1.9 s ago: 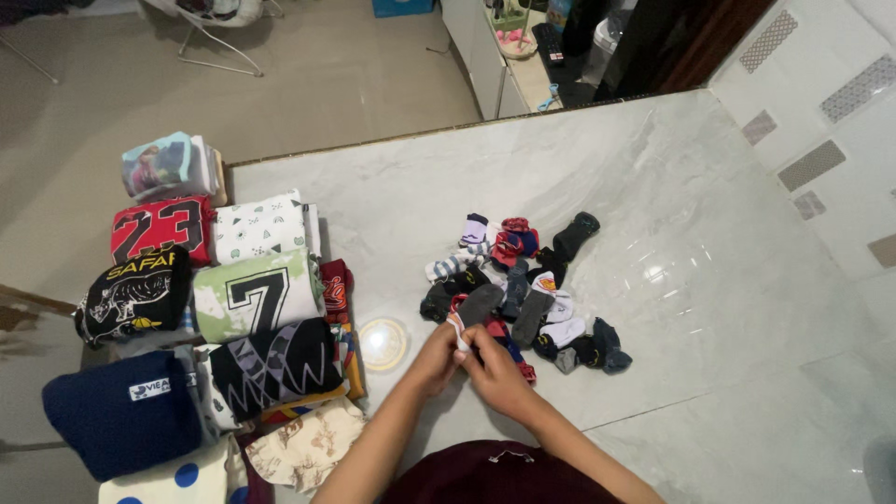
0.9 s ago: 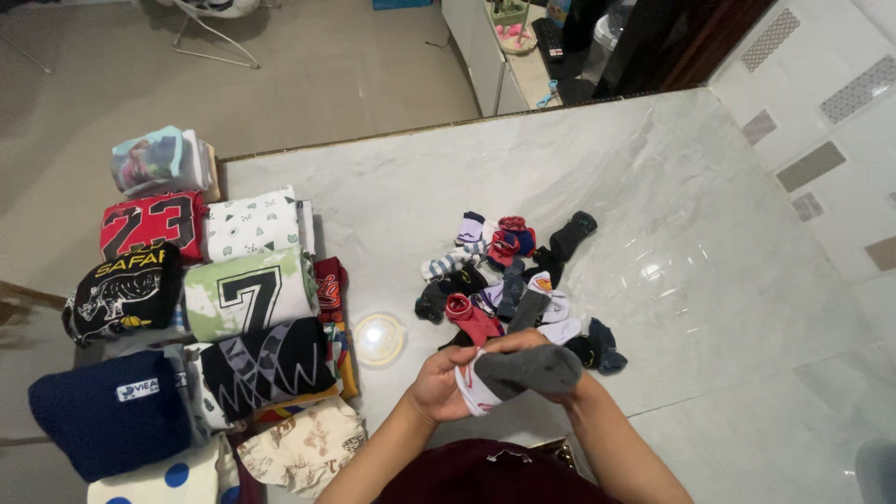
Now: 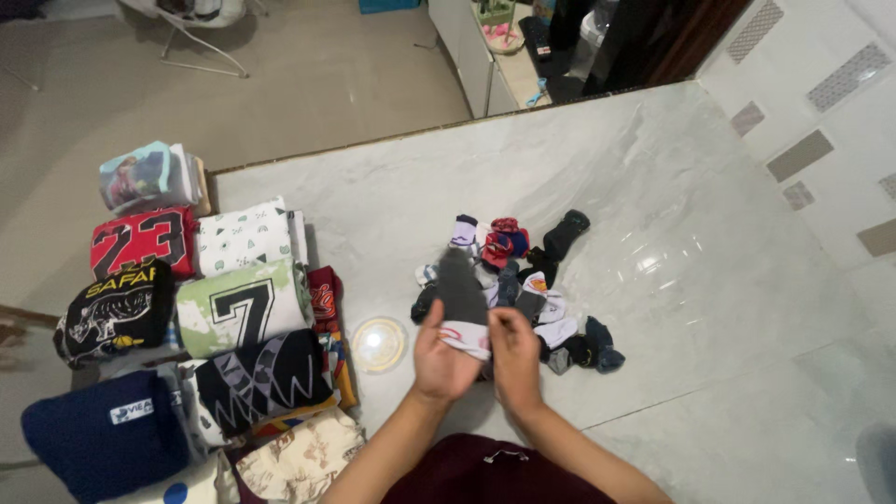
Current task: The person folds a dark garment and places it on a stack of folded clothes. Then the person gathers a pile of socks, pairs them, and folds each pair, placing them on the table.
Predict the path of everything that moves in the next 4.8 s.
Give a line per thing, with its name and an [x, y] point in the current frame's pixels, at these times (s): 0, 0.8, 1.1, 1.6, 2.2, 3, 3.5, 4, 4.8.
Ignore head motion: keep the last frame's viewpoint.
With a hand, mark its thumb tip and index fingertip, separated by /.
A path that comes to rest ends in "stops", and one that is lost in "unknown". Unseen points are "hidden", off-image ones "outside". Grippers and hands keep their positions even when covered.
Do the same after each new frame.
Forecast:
gray ankle sock with white cuff: [463, 301] [468, 319] [446, 324] [453, 333] [447, 338] [468, 347] [455, 350] [442, 343] [465, 332]
gray ankle sock with white cuff: [531, 298] [526, 315] [529, 299] [491, 311] [490, 337] [487, 302] [479, 303] [452, 330] [471, 297]
left hand: [435, 303]/[466, 290] [456, 323]/[473, 310] [457, 324]/[464, 314] [479, 340]/[482, 333] [470, 327]/[480, 324] [456, 320]/[469, 319] [446, 315]/[460, 317] [418, 328]/[444, 314] [499, 345]/[487, 308]
right hand: [489, 333]/[489, 321] [537, 294]/[547, 278] [539, 296]/[544, 286] [505, 335]/[513, 320] [508, 336]/[508, 319] [488, 332]/[484, 322] [471, 340]/[472, 330] [462, 351]/[467, 341] [487, 318]/[482, 300]

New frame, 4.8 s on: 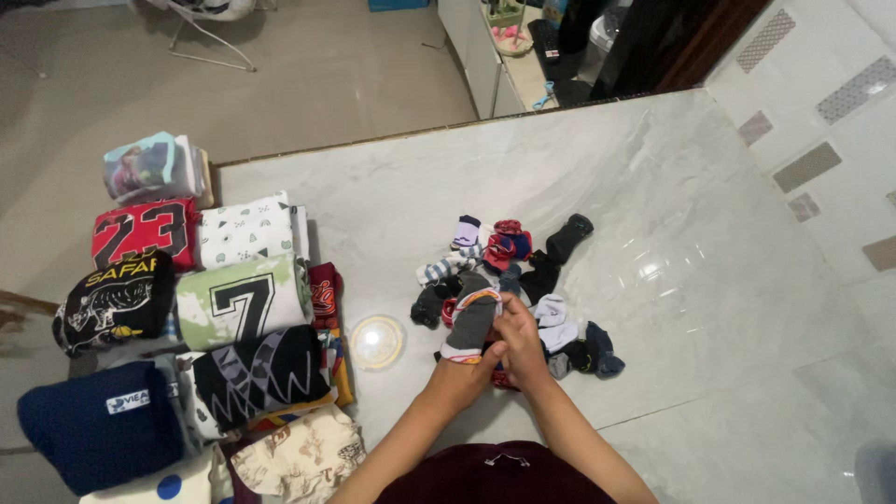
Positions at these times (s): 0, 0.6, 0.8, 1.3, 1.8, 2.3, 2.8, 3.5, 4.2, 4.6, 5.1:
gray ankle sock with white cuff: [469, 329] [457, 304] [446, 290] [470, 322] [515, 426] [474, 406] [515, 354] [456, 304] [530, 384] [524, 428] [515, 425]
gray ankle sock with white cuff: [476, 294] [464, 283] [447, 280] [474, 317] [518, 427] [476, 406] [517, 351] [456, 301] [532, 384] [524, 428] [515, 425]
left hand: [503, 343]/[491, 306] [455, 304]/[475, 334] [411, 303]/[451, 298] [439, 342]/[462, 332] [464, 402]/[482, 411] [492, 468]/[511, 457] [500, 357]/[514, 348] [474, 350]/[485, 346] [517, 379]/[530, 370] [502, 416]/[517, 399] [480, 343]/[512, 398]
right hand: [491, 316]/[486, 298] [473, 351]/[470, 340] [470, 345]/[463, 334] [481, 355]/[464, 351] [489, 396]/[482, 378] [463, 371]/[468, 364] [514, 333]/[504, 320] [482, 361]/[483, 346] [500, 345]/[461, 351] [500, 389]/[501, 379] [511, 395]/[513, 384]

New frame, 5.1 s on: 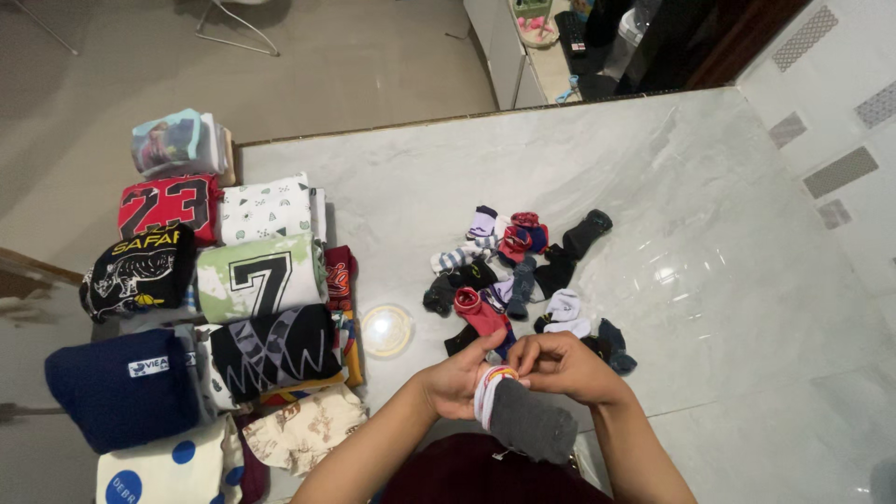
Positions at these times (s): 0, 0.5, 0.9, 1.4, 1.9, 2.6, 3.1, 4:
gray ankle sock with white cuff: [525, 416] [493, 306] [481, 304] [480, 303] [485, 302] [520, 327] [524, 418] [504, 400]
gray ankle sock with white cuff: [525, 416] [493, 306] [481, 304] [480, 303] [485, 302] [520, 327] [524, 418] [504, 400]
left hand: [493, 334]/[523, 390] [465, 304]/[494, 293] [478, 329]/[488, 341] [486, 333]/[495, 366] [456, 303]/[488, 302] [490, 336]/[518, 328] [499, 397]/[497, 400] [486, 351]/[497, 372]
right hand: [522, 387]/[525, 375] [518, 347]/[530, 335] [497, 328]/[505, 319] [502, 335]/[499, 330] [494, 354]/[506, 338] [537, 331]/[509, 309] [524, 382]/[508, 363] [522, 385]/[513, 356]

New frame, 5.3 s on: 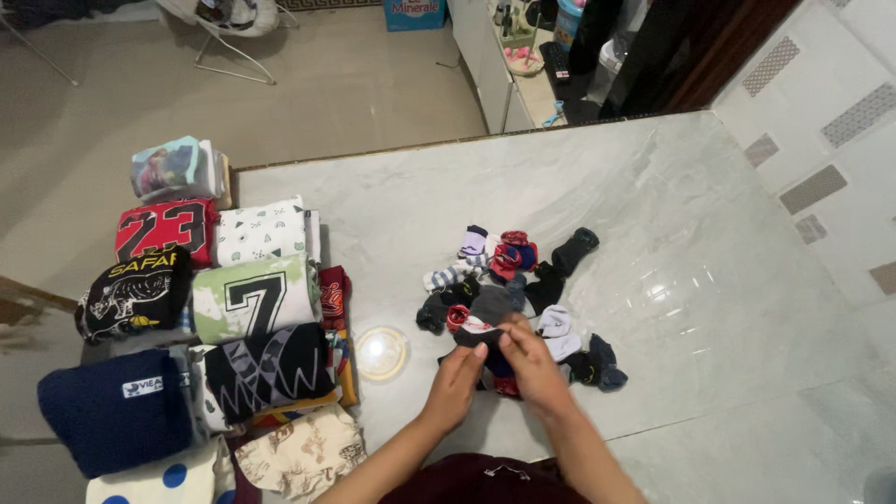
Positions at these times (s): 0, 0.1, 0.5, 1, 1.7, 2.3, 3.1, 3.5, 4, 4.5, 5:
gray ankle sock with white cuff: [489, 314] [492, 323] [472, 312] [481, 346] [476, 372] [482, 365] [481, 356] [479, 351] [476, 353] [484, 340] [481, 343]
gray ankle sock with white cuff: [489, 314] [492, 323] [472, 312] [481, 346] [476, 372] [482, 365] [481, 356] [479, 351] [476, 353] [484, 340] [481, 343]
left hand: [483, 346]/[491, 363] [489, 354]/[496, 351] [464, 321]/[471, 331] [458, 339]/[479, 340] [466, 367]/[486, 361] [478, 361]/[475, 335] [469, 355]/[465, 337] [475, 366]/[466, 344] [468, 354]/[458, 338] [483, 364]/[470, 346] [481, 371]/[471, 346]
right hand: [503, 336]/[493, 332] [508, 332]/[489, 332] [481, 348]/[493, 336] [500, 337]/[480, 325] [503, 363]/[486, 348] [490, 355]/[494, 341] [492, 359]/[498, 347] [491, 361]/[493, 340] [483, 363]/[488, 346] [487, 349]/[489, 334] [493, 356]/[495, 336]

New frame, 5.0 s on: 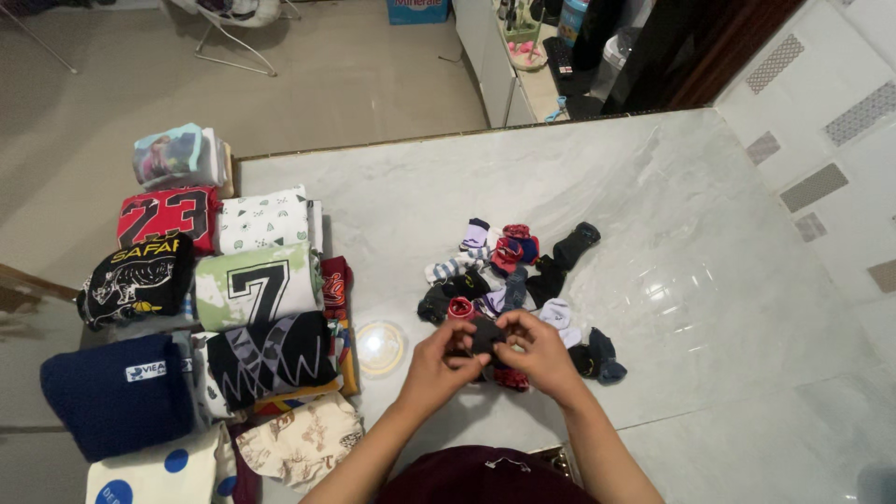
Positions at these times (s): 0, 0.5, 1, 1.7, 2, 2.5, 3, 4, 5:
gray ankle sock with white cuff: [483, 335] [476, 337] [480, 331] [473, 310] [477, 326] [479, 324] [427, 293] [361, 237] [361, 237]
gray ankle sock with white cuff: [483, 335] [476, 337] [480, 331] [473, 310] [477, 326] [479, 324] [427, 293] [361, 237] [361, 237]
red and blue sock: [511, 377] [511, 377] [511, 377] [511, 377] [511, 377] [511, 377] [511, 377] [511, 377] [486, 339]
left hand: [483, 362]/[474, 337] [466, 341]/[462, 324] [473, 344]/[465, 324] [460, 324]/[455, 303] [469, 342]/[458, 321] [457, 336]/[461, 305] [415, 304]/[399, 288] [416, 319]/[396, 295] [476, 338]/[479, 320]
right hand: [494, 347]/[497, 328] [483, 353]/[479, 323] [490, 352]/[494, 329] [483, 327]/[490, 301] [485, 332]/[487, 308] [485, 336]/[496, 322] [430, 313]/[432, 278] [504, 265]/[504, 255] [510, 360]/[511, 351]

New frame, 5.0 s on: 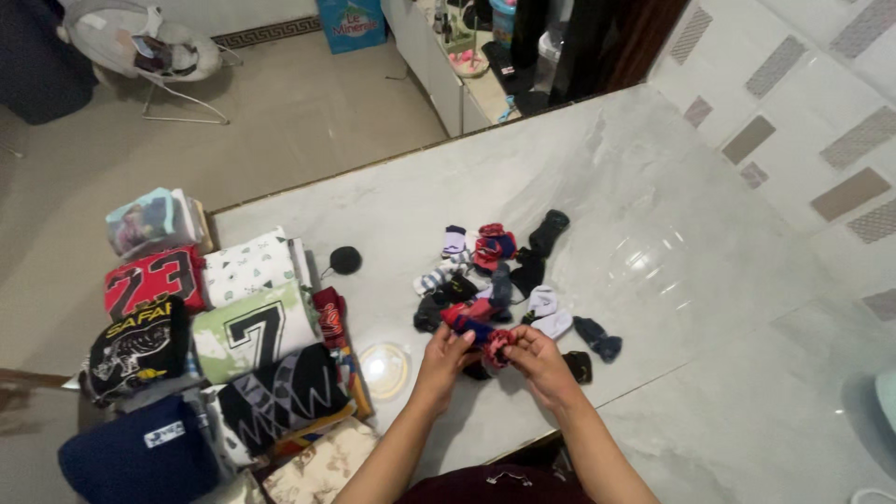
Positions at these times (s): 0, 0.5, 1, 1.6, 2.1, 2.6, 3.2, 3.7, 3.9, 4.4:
red and blue sock: [480, 335] [462, 329] [467, 329] [471, 346] [463, 348] [463, 359] [463, 333] [491, 327] [498, 329] [486, 323]
left hand: [470, 335]/[469, 318] [444, 335]/[456, 331] [454, 331]/[441, 330] [443, 353]/[455, 340] [430, 349]/[460, 346] [471, 377]/[475, 354] [431, 334]/[434, 326] [449, 360]/[434, 361] [458, 381]/[463, 357] [432, 350]/[423, 351]
right hand: [505, 349]/[505, 340] [480, 330]/[474, 322] [477, 323]/[491, 283] [477, 318]/[458, 303] [502, 300]/[481, 318] [473, 354]/[464, 346] [484, 305]/[480, 306] [542, 266]/[534, 267] [535, 273]/[527, 275] [546, 277]/[539, 277]

